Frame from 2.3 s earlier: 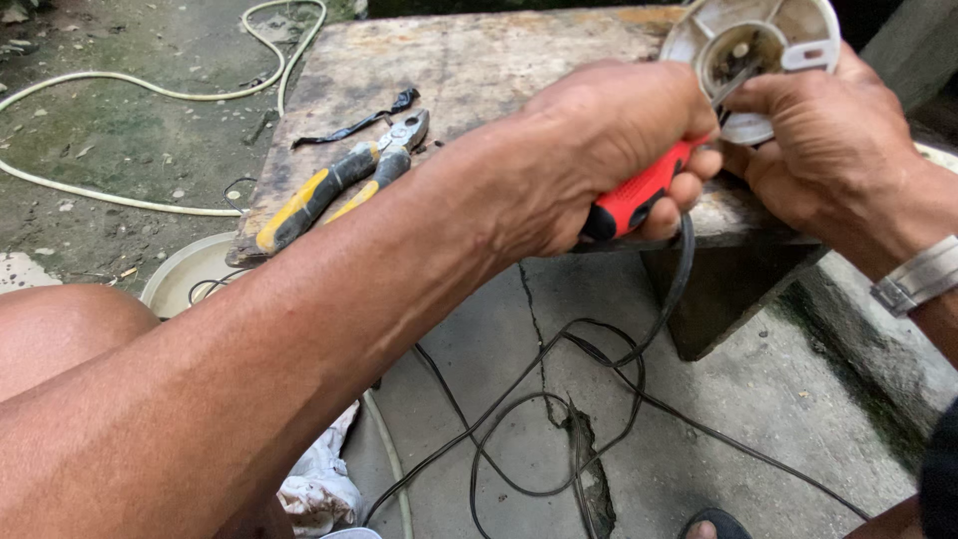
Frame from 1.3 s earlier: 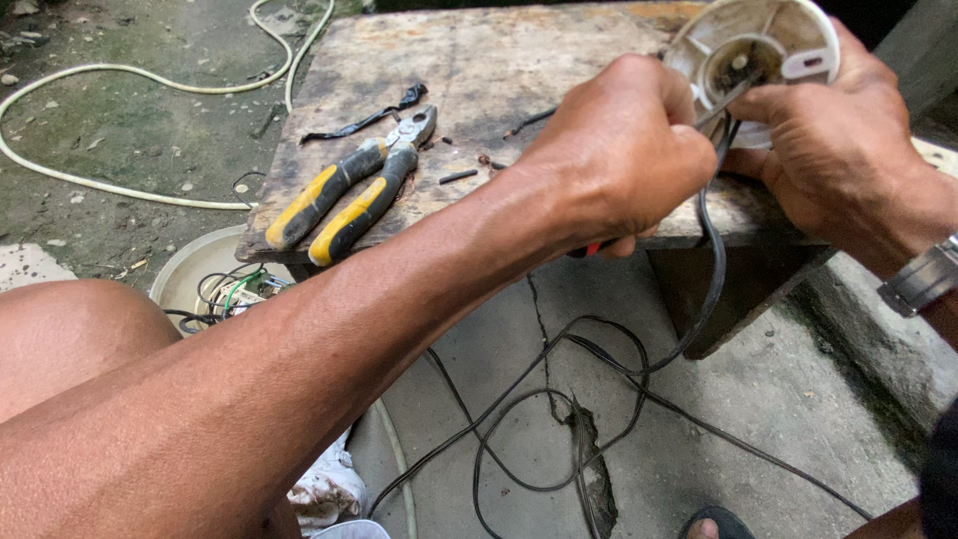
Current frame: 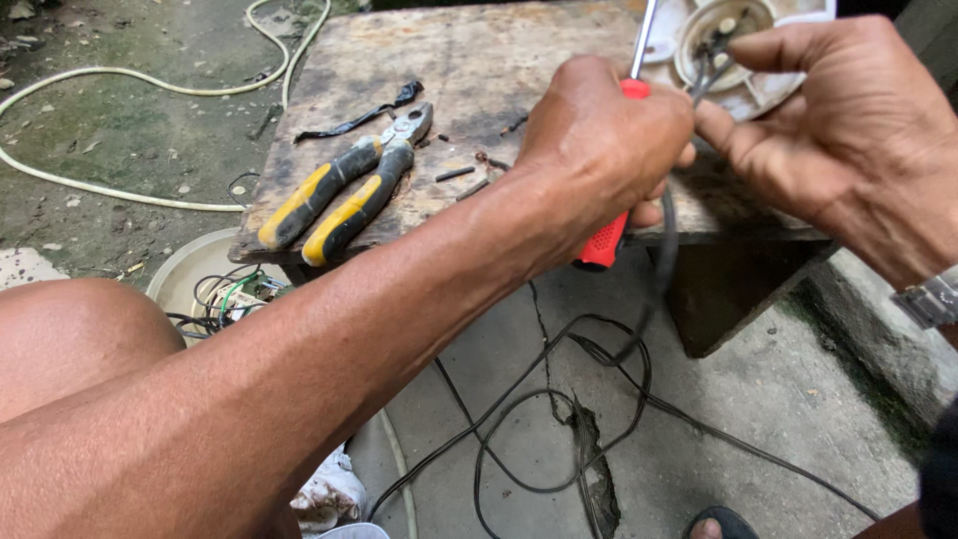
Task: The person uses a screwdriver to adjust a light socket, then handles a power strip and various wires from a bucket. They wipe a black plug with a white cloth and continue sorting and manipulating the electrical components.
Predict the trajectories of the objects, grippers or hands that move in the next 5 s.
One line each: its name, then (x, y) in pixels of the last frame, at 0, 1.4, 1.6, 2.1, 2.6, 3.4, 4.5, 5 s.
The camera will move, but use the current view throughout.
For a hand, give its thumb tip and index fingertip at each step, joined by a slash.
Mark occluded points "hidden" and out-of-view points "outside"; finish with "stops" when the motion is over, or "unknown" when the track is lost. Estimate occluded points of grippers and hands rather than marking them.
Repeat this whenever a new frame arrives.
red-handled screwdriver: (608, 232) (609, 191) (604, 203) (603, 227) (606, 217) (591, 231) (567, 245) (561, 246)
round cream light socket: (729, 42) (741, 60) (745, 54) (753, 57) (732, 65) (728, 55) (708, 79) (715, 83)
long black power cord: (666, 255) (645, 247) (650, 249) (649, 255) (683, 263) (636, 256) (614, 269) (599, 278)
left hand: (669, 116)/(639, 102) (674, 74)/(679, 104) (664, 87)/(664, 100) (656, 127)/(643, 125) (692, 87)/(682, 105) (651, 122)/(640, 135) (629, 132)/(607, 148) (628, 130)/(606, 133)
right hand: (741, 44)/(718, 22) outside/(695, 14) outside outside/(722, 23) outside/(698, 2) outside (766, 10)/(694, 22) (754, 33)/(740, 10)

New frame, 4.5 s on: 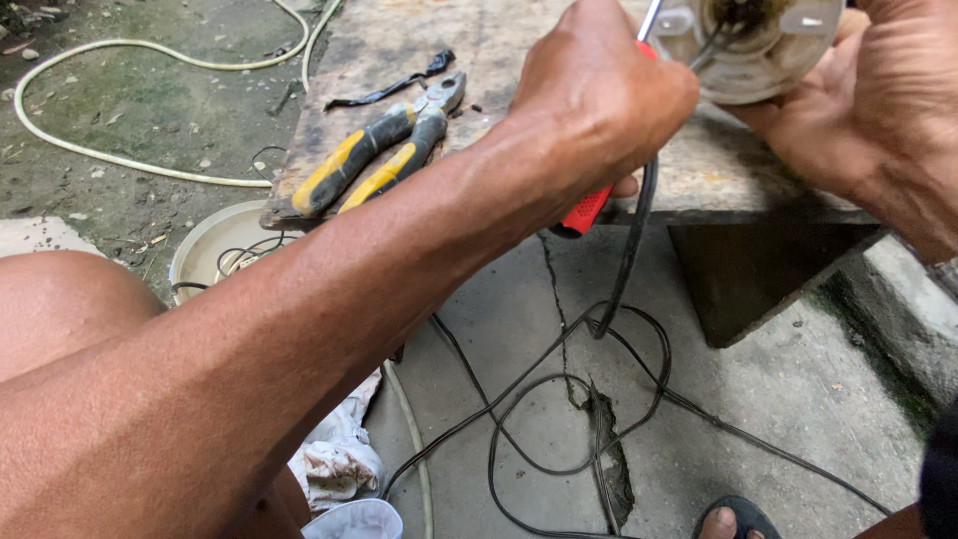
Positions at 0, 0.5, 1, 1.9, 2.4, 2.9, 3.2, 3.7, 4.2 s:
red-handled screwdriver: (587, 207) (580, 206) (583, 194) (497, 196) (457, 196) (473, 67) (493, 87) (482, 62) (510, 77)
round cream light socket: (745, 30) (753, 36) (747, 38) (730, 31) (657, 33) (629, 58) (630, 46) (640, 56) (640, 56)
long black power cord: (635, 232) (619, 242) (602, 249) (581, 244) stops
left hand: (659, 83)/(634, 103) (658, 82)/(634, 87) (656, 65)/(617, 93) unknown
right hand: outside outside (746, 17)/outside (689, 60)/(758, 43) (622, 60)/(711, 18) (615, 96)/(678, 26) (607, 73)/(678, 23) (771, 19)/(772, 8) (749, 84)/(720, 42)

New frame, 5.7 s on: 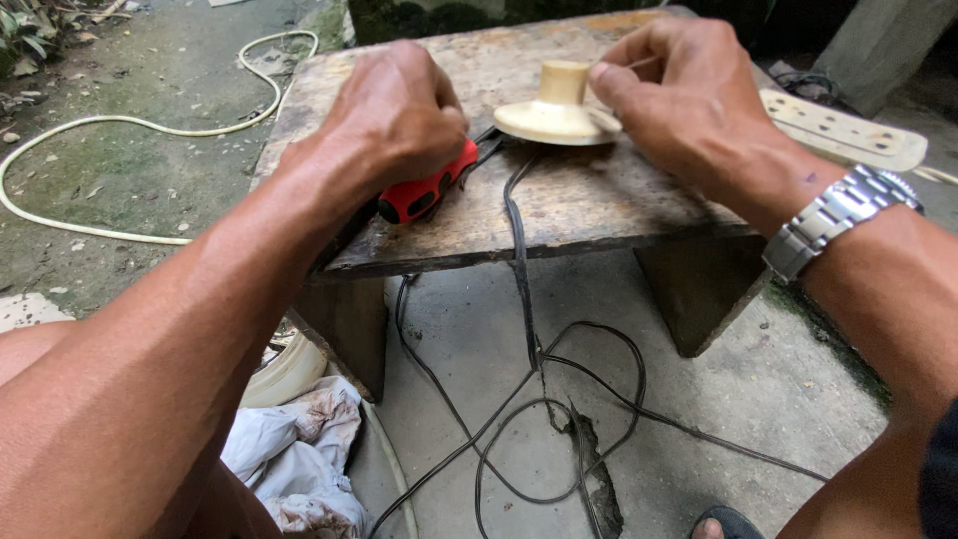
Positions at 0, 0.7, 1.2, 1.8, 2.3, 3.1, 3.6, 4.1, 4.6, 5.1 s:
strip of black electrical tape: hidden hidden hidden (372, 126) (378, 127) (418, 57) (525, 101) (535, 90) (540, 81) (529, 97)
left hand: (424, 127)/(447, 131) (335, 107)/(352, 110) (327, 117)/(334, 126) (323, 130)/(340, 137) (331, 125)/(347, 140) (379, 63)/(405, 57) (518, 82)/(520, 96) (533, 89)/(527, 113) (518, 82)/(525, 116) (533, 70)/(542, 111)
right hand: (609, 78)/(610, 70) (531, 140)/(596, 79) (525, 164)/(575, 78) (559, 153)/(583, 79) (552, 124)/(596, 73) (574, 21)/(571, 59) (536, 43)/(523, 81) (585, 51)/(564, 33) (586, 49)/(588, 74) (571, 58)/(556, 77)

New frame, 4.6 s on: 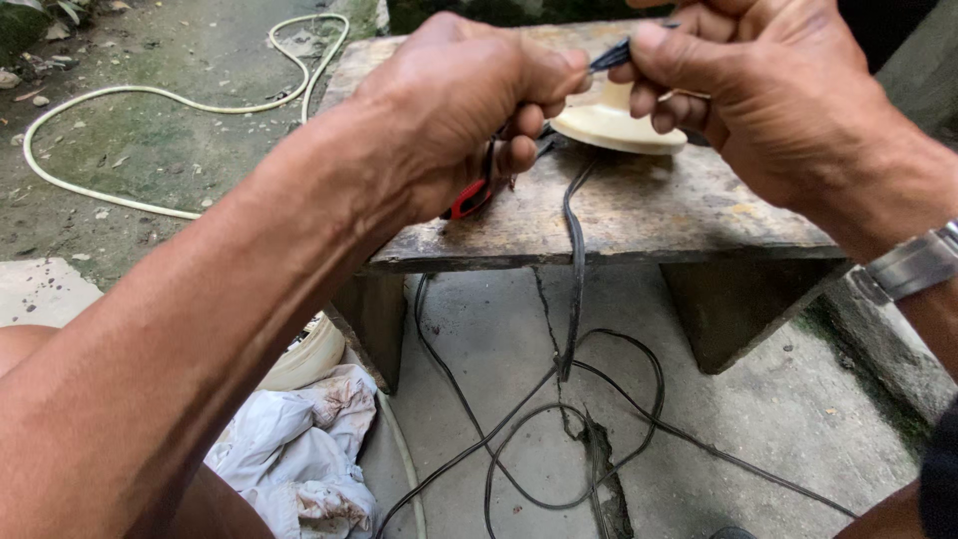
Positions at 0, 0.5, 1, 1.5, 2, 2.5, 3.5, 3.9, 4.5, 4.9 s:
strip of black electrical tape: (609, 58) (598, 74) (544, 111) (375, 150) (193, 296) (289, 310) (271, 326) hidden hidden hidden
blue-rimmed plastic bucket: (310, 352) (310, 352) (310, 352) (310, 352) (310, 352) (310, 352) (48, 303) outside (82, 430) (60, 431)
cream three-socket outlet: hidden hidden hidden hidden hidden hidden hidden (148, 418) (205, 476) (214, 476)
switch plate with green wire: hidden hidden hidden hidden hidden hidden (228, 282) (205, 330) (262, 378) (256, 382)
left hand: (572, 65)/(575, 100) (590, 53)/(592, 96) (513, 115)/(506, 135) (341, 119)/(362, 155) (171, 283)/(196, 293) (235, 303)/(259, 327) (194, 368)/(207, 357) (130, 472)/(155, 455) (119, 469)/(56, 464) (156, 517)/(142, 507)
right hand: (643, 37)/(643, 62) (627, 45)/(609, 64) (566, 81)/(551, 73) (413, 115)/(401, 106) (231, 316)/(215, 320) (283, 320)/(283, 347) (264, 344)/(282, 373) (296, 323)/(316, 351) (317, 320)/(345, 325) (303, 323)/(346, 342)

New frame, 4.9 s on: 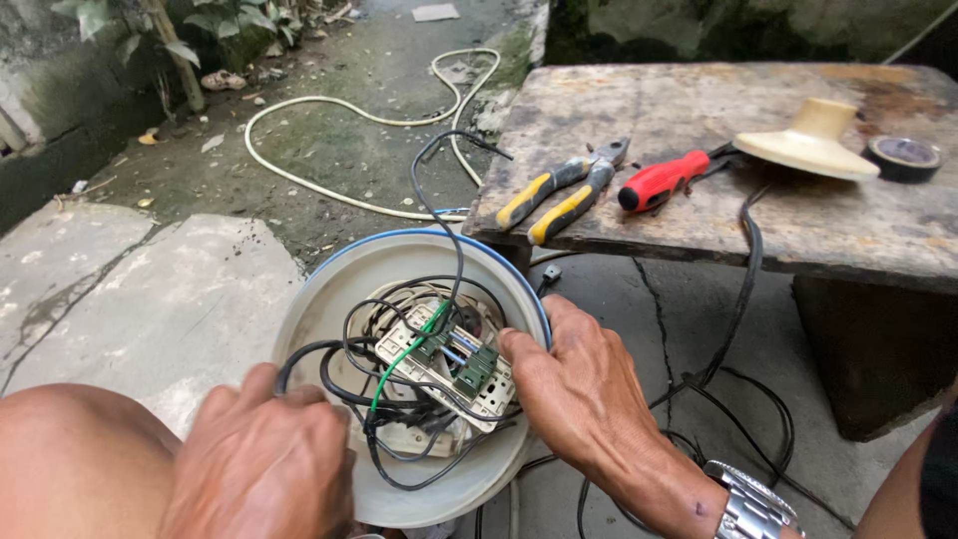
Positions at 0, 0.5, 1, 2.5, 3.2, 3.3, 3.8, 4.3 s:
blue-rimmed plastic bucket: (412, 377) (419, 381) (394, 385) (390, 369) (397, 387) (403, 392) (419, 392) (416, 398)
cream three-socket outlet: (407, 440) (407, 442) (406, 443) (287, 416) (333, 453) (348, 465) (399, 488) hidden
switch plate with green wire: (449, 367) (456, 361) (443, 364) (449, 335) (448, 343) (453, 348) (466, 347) (491, 372)
black plug with cable: (424, 412) (428, 409) (410, 401) (411, 390) (413, 411) (420, 417) (430, 411) hidden
left hand: (334, 459)/(323, 446) (391, 460)/(374, 441) (370, 448)/(332, 445) (179, 459)/(221, 375) (269, 495)/(316, 425) (282, 501)/(333, 436) (281, 428)/(299, 403) (453, 424)/(469, 321)
right hand: (503, 326)/(525, 350) (506, 324)/(531, 337) (500, 305)/(503, 313) (495, 277)/(502, 301) (496, 283)/(503, 309) (496, 279)/(507, 309) (504, 285)/(529, 314) (504, 299)/(529, 314)

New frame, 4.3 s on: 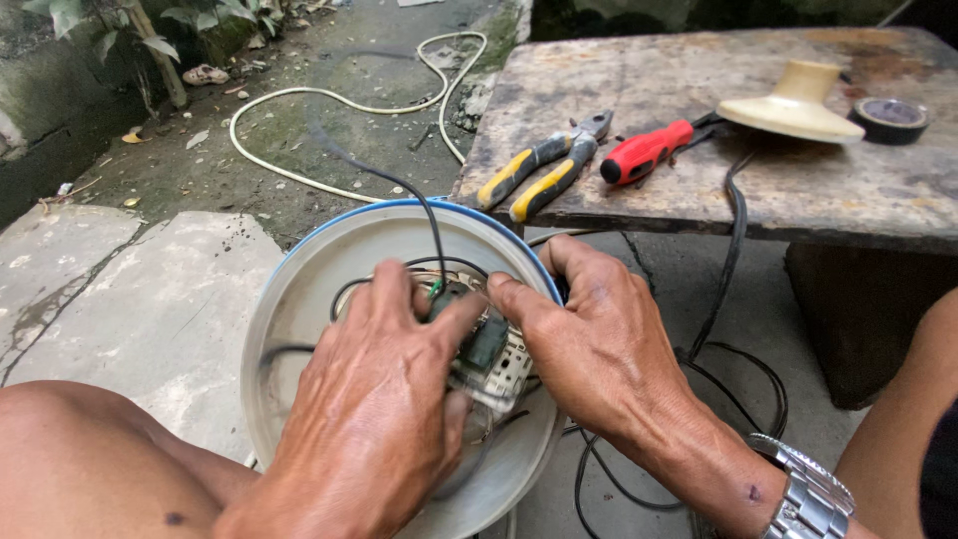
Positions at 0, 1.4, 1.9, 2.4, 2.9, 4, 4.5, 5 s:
blue-rimmed plastic bucket: (404, 367) (440, 381) (438, 385) (423, 395) (433, 391) (352, 294) (287, 232) (252, 230)
switch plate with green wire: (486, 352) (436, 463) (458, 499) (443, 507) (447, 499) (329, 365) (271, 298) (246, 290)
black plug with cable: hidden hidden hidden hidden hidden (370, 205) (337, 170) (302, 199)
left hand: (450, 404)/(463, 303) (370, 496)/(415, 412) (397, 492)/(446, 425) (468, 380)/(446, 380) (477, 406)/(480, 378) (348, 221)/(360, 251) (322, 167)/(309, 209) (288, 182)/(279, 207)
right hand: (496, 277)/(522, 293) (513, 295)/(528, 309) (513, 294)/(529, 310) (494, 298)/(505, 312) (500, 292)/(508, 307) (438, 200)/(452, 218) (392, 150)/(419, 182) (332, 158)/(361, 185)

